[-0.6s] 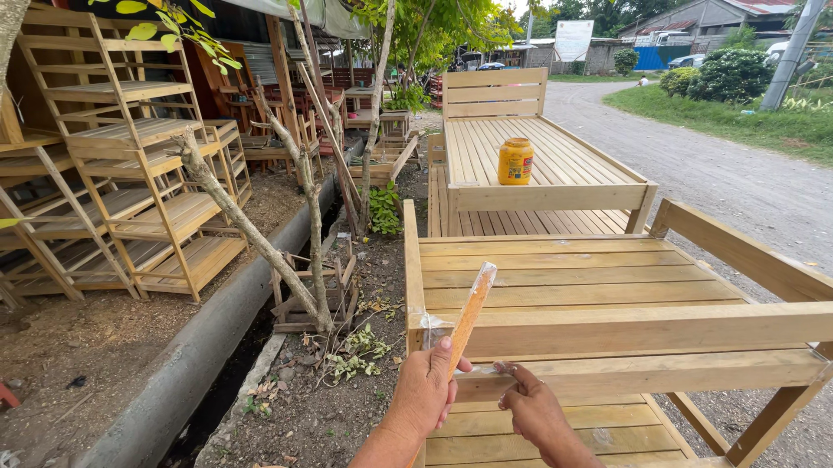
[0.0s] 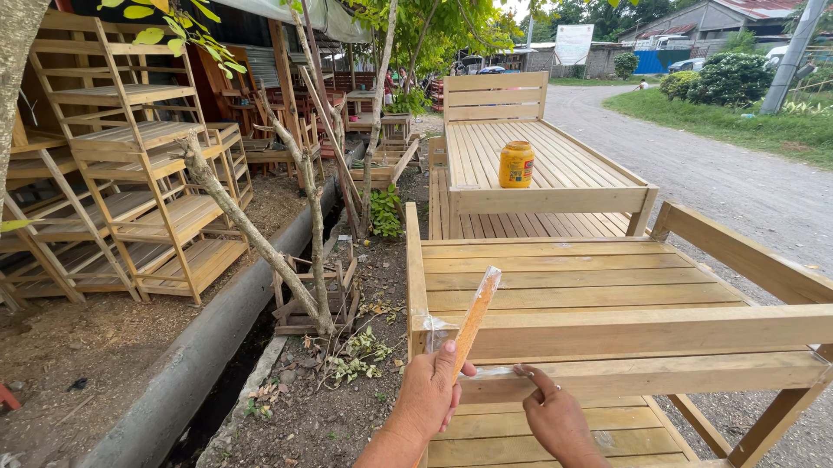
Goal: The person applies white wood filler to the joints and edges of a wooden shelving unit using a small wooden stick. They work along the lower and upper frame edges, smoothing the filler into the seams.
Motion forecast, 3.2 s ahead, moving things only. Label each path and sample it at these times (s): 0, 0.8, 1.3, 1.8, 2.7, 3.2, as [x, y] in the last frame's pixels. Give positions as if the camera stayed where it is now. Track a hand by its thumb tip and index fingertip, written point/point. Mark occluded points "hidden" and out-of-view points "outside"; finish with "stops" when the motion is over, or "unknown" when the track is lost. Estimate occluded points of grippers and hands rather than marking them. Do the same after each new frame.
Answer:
right hand: [530, 398]/[520, 367] [523, 407]/[516, 365] [475, 423]/[472, 375] [475, 422]/[474, 374] [471, 425]/[465, 392] [515, 424]/[516, 365]

